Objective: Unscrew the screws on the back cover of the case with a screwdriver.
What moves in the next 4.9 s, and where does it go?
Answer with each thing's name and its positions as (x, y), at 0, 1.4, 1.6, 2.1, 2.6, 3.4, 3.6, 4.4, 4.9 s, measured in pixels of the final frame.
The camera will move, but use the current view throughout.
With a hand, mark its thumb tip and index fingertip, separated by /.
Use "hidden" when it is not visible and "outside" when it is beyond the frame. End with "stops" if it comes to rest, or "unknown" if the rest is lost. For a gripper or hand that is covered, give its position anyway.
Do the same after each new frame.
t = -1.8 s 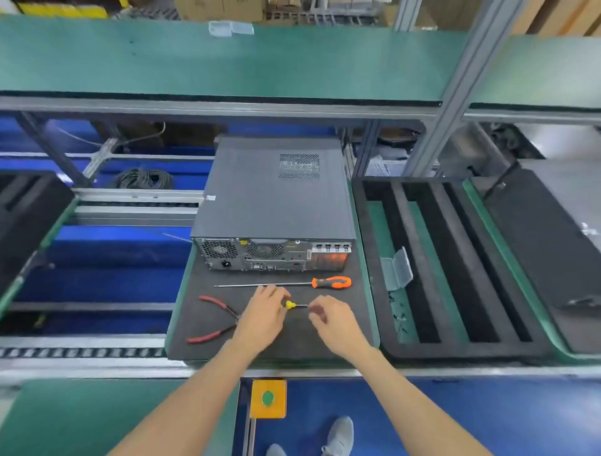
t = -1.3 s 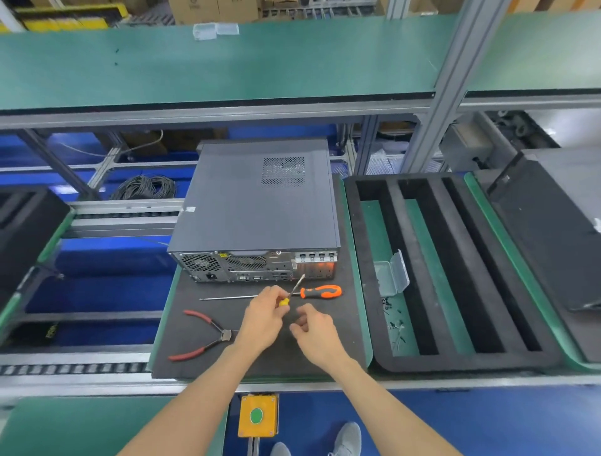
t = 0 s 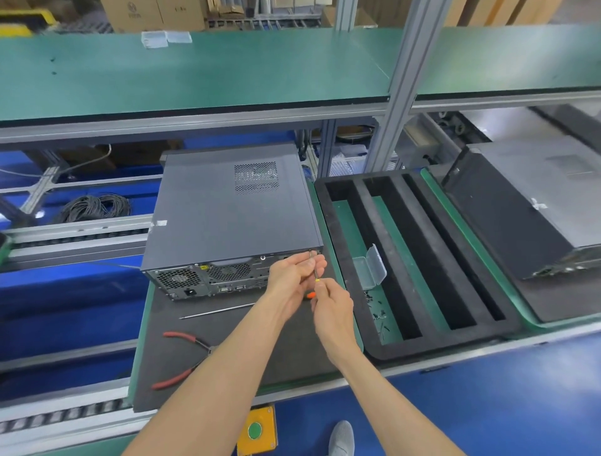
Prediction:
right hand: (322, 283)/(311, 297) (317, 275)/(305, 280) (318, 279)/(317, 295) (322, 271)/(319, 292) (322, 276)/(308, 287) (314, 279)/(310, 296) (322, 279)/(312, 293) (320, 274)/(311, 288) (319, 280)/(309, 295)

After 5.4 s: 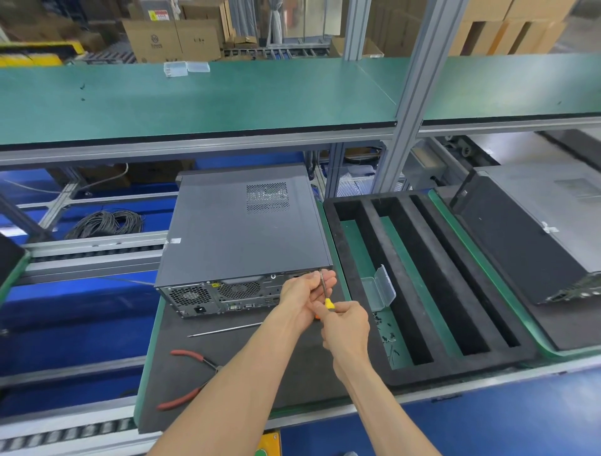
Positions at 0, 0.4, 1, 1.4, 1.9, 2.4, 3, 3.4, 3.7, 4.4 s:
yellow-handled screwdriver: (329, 303) (330, 301) (330, 302) (333, 303) (228, 323) (206, 319) (200, 324) (204, 318) stops
left hand: (317, 279)/(328, 275) (320, 274)/(329, 274) (321, 273)/(328, 274) (302, 280)/(308, 282) (214, 294)/(225, 294) (201, 294)/(212, 294) (202, 291)/(208, 301) (205, 294)/(213, 291) (201, 293)/(207, 295) (204, 293)/(210, 290)
right hand: (316, 298)/(325, 310) (321, 292)/(327, 303) (320, 298)/(326, 315) (330, 307)/(328, 313) (233, 326)/(220, 337) (206, 320)/(194, 333) (202, 316)/(179, 327) (196, 316)/(187, 334) (194, 325)/(184, 337) (206, 321)/(195, 329)

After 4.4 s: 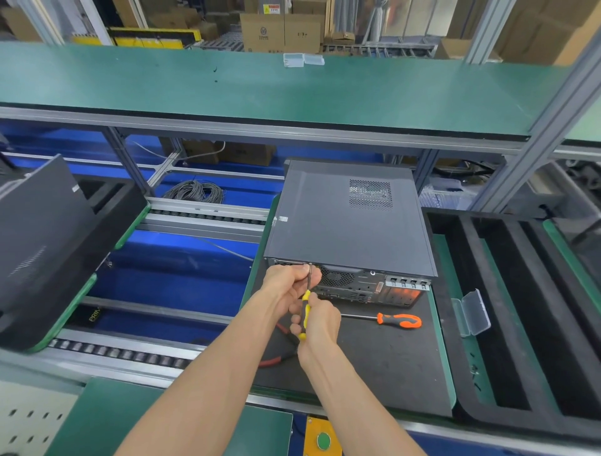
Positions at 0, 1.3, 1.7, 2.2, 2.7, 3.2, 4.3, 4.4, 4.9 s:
yellow-handled screwdriver: (306, 299) (309, 291) (308, 294) (311, 295) (310, 298) (312, 298) (318, 299) (317, 300) (332, 290)
left hand: (308, 272)/(314, 271) (308, 271)/(316, 270) (308, 270)/(316, 270) (313, 265)/(318, 270) (314, 264)/(319, 272) (313, 265)/(318, 271) (313, 267)/(316, 267) (313, 267)/(317, 267) (297, 279)/(308, 280)
right hand: (307, 299)/(297, 302) (304, 295)/(298, 306) (305, 297)/(297, 306) (299, 292)/(295, 303) (308, 290)/(299, 302) (315, 297)/(305, 302) (315, 308)/(311, 307) (316, 308)/(309, 308) (323, 305)/(323, 307)

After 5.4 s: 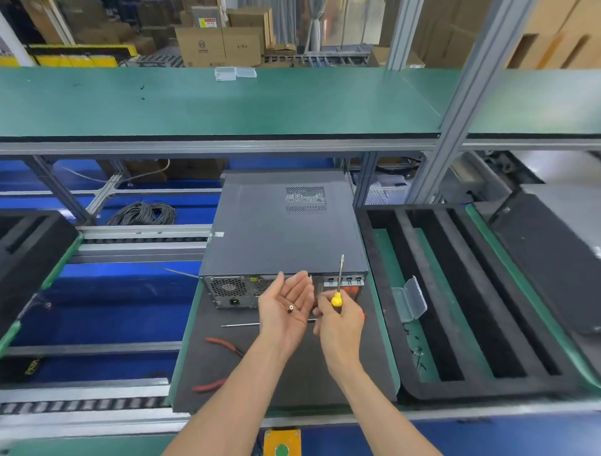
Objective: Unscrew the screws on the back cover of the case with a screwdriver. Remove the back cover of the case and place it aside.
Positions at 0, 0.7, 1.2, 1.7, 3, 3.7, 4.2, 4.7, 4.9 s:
yellow-handled screwdriver: (337, 297) (434, 321) (437, 315) (408, 292) (372, 268) (422, 268) (507, 314) (531, 310) (532, 306)
dark gray case cover panel: (285, 223) (285, 223) (285, 223) (285, 223) (284, 221) (351, 206) (457, 245) (482, 239) (492, 247)
left hand: (285, 272)/(308, 276) (404, 263)/(423, 280) (411, 251)/(399, 272) (390, 263)/(398, 268) (288, 245)/(273, 248) (328, 229)/(320, 221) (444, 225)/(438, 218) (496, 206)/(489, 200) (511, 199)/(504, 194)
right hand: (323, 298)/(317, 302) (422, 328)/(419, 328) (430, 324)/(430, 323) (396, 302)/(400, 303) (352, 256)/(353, 265) (394, 258)/(401, 258) (487, 287)/(493, 297) (534, 286)/(518, 290) (539, 286)/(516, 287)

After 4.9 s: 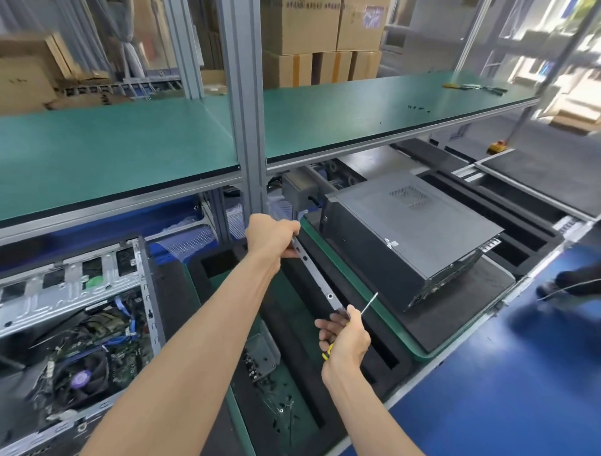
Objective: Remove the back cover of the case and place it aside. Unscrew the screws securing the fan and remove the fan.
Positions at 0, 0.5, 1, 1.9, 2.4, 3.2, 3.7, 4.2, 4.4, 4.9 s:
yellow-handled screwdriver: (346, 331) (361, 328) (319, 341) (124, 329) (108, 348) (107, 329) (102, 331) (98, 332) (91, 334) (82, 340)
dark gray case cover panel: (312, 271) (341, 262) (327, 257) stops
left hand: (295, 232)/(286, 231) (324, 224)/(327, 236) (306, 257)/(309, 257) outside (83, 406)/(80, 353) (90, 410)/(92, 351) stops
right hand: (346, 307)/(330, 316) (367, 312)/(345, 313) (318, 328)/(312, 318) (122, 340)/(115, 333) (103, 352)/(103, 341) (107, 331)/(104, 327) (101, 333)/(99, 327) (99, 332)/(97, 327) (86, 333)/(89, 326) (94, 338)/(75, 343)

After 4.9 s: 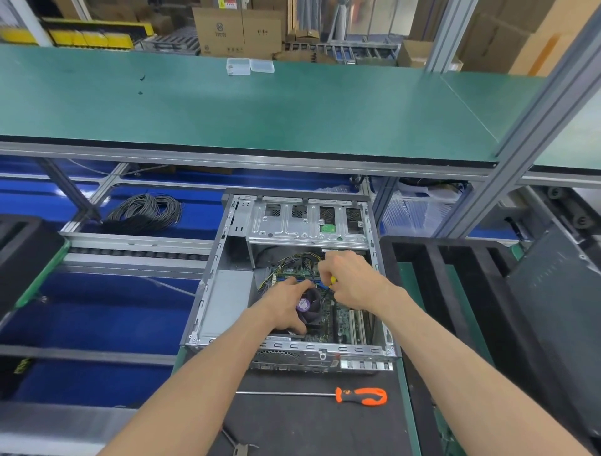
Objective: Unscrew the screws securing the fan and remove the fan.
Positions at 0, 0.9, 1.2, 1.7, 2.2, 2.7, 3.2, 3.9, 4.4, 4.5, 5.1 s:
right hand: (339, 283)/(329, 281) (333, 281)/(326, 279) (327, 271)/(335, 271) (331, 278)/(329, 279) (336, 285)/(324, 284) (323, 277)/(328, 267) (326, 267)/(340, 267) (323, 283)/(324, 272) (318, 272)/(332, 265) (324, 269)/(336, 270) (328, 284)/(319, 285)

